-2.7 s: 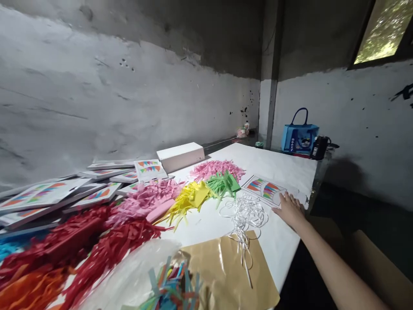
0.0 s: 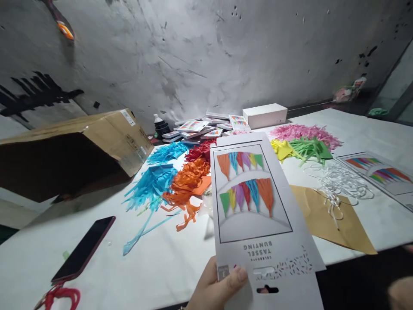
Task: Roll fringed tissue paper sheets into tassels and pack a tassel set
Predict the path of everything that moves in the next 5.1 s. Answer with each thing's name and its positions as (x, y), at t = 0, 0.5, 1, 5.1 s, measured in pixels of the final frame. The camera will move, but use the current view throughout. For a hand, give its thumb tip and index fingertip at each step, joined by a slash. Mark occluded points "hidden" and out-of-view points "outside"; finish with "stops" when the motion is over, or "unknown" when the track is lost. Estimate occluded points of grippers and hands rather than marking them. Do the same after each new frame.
white tassel bunting box: (258, 220) (252, 243) (240, 290) (241, 264)

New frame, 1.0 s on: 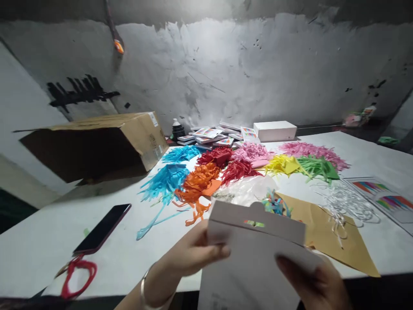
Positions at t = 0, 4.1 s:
left hand: (227, 248)/(238, 224) (211, 240)/(211, 231)

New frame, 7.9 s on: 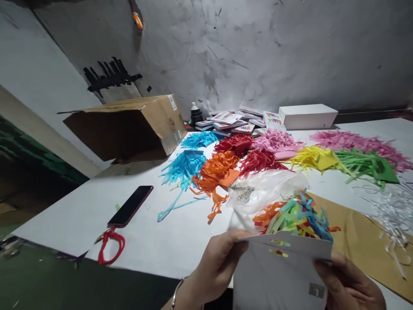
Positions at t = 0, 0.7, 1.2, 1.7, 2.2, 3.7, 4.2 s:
white tassel bunting box: (281, 277) (289, 290) (284, 295) (286, 297) (278, 290) (274, 279) (275, 279)
left hand: (244, 247)/(258, 241) (254, 254)/(270, 255) (249, 242)/(258, 236) (253, 243)/(264, 247) (258, 226)/(268, 230) (259, 198)/(266, 209) (260, 198)/(266, 209)
right hand: (312, 265)/(311, 253) (327, 288)/(303, 259) (310, 261)/(291, 255) (318, 266)/(298, 245) (284, 250)/(274, 226) (285, 221)/(269, 209) (283, 218)/(270, 208)

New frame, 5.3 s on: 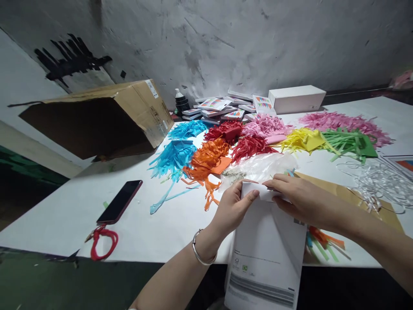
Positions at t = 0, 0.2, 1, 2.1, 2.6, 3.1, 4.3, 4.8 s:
white tassel bunting box: (267, 250) (270, 251) (271, 251) (270, 251) hidden hidden (257, 178) (257, 178)
brown sticker backing sheet: (352, 205) (352, 205) (352, 205) (352, 205) (352, 205) (352, 205) outside (412, 181)
left hand: (261, 190)/(260, 188) (263, 192)/(262, 191) (264, 191)/(264, 189) (245, 188)/(246, 203) unknown
right hand: (277, 196)/(263, 194) (273, 204)/(271, 205) (267, 201)/(288, 205) (298, 203)/(285, 207) (344, 200)/(329, 191) (349, 237)/(350, 220) (401, 245)/(387, 233) (378, 226)/(360, 221)

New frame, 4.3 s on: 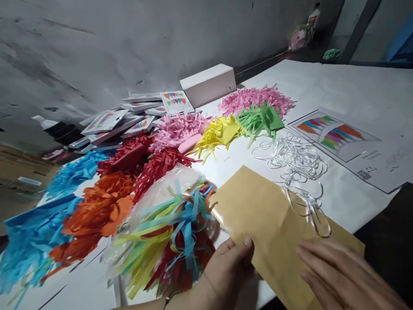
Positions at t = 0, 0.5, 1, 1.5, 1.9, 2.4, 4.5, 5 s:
white tassel bunting box: (81, 288) (81, 288) (81, 288) (81, 288) (81, 288) (81, 288) outside outside
brown sticker backing sheet: (274, 232) (272, 227) (270, 227) (262, 235) (262, 232) (264, 232) hidden hidden
left hand: (258, 240)/(261, 237) (257, 244)/(269, 234) (259, 244)/(268, 229) (264, 247)/(273, 235) (260, 242)/(272, 240) (263, 243)/(273, 238) outside unknown
right hand: (302, 273)/(290, 257) (276, 258)/(266, 247) (277, 264)/(266, 271) (271, 242)/(261, 239) (275, 239)/(265, 246) (276, 243)/(271, 248) unknown

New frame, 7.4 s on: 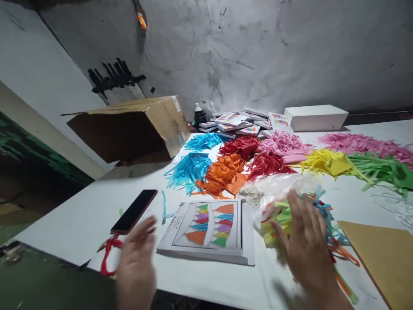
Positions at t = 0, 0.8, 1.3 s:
white tassel bunting box: (208, 229) (201, 226) (197, 231)
multicolored tassel bundle: (307, 228) (312, 250) (266, 270)
left hand: (174, 231)/(172, 222) (217, 247)/(233, 215) (208, 257)/(209, 230)
right hand: (270, 221)/(283, 197) (326, 257)/(319, 230) (271, 290)/(254, 280)

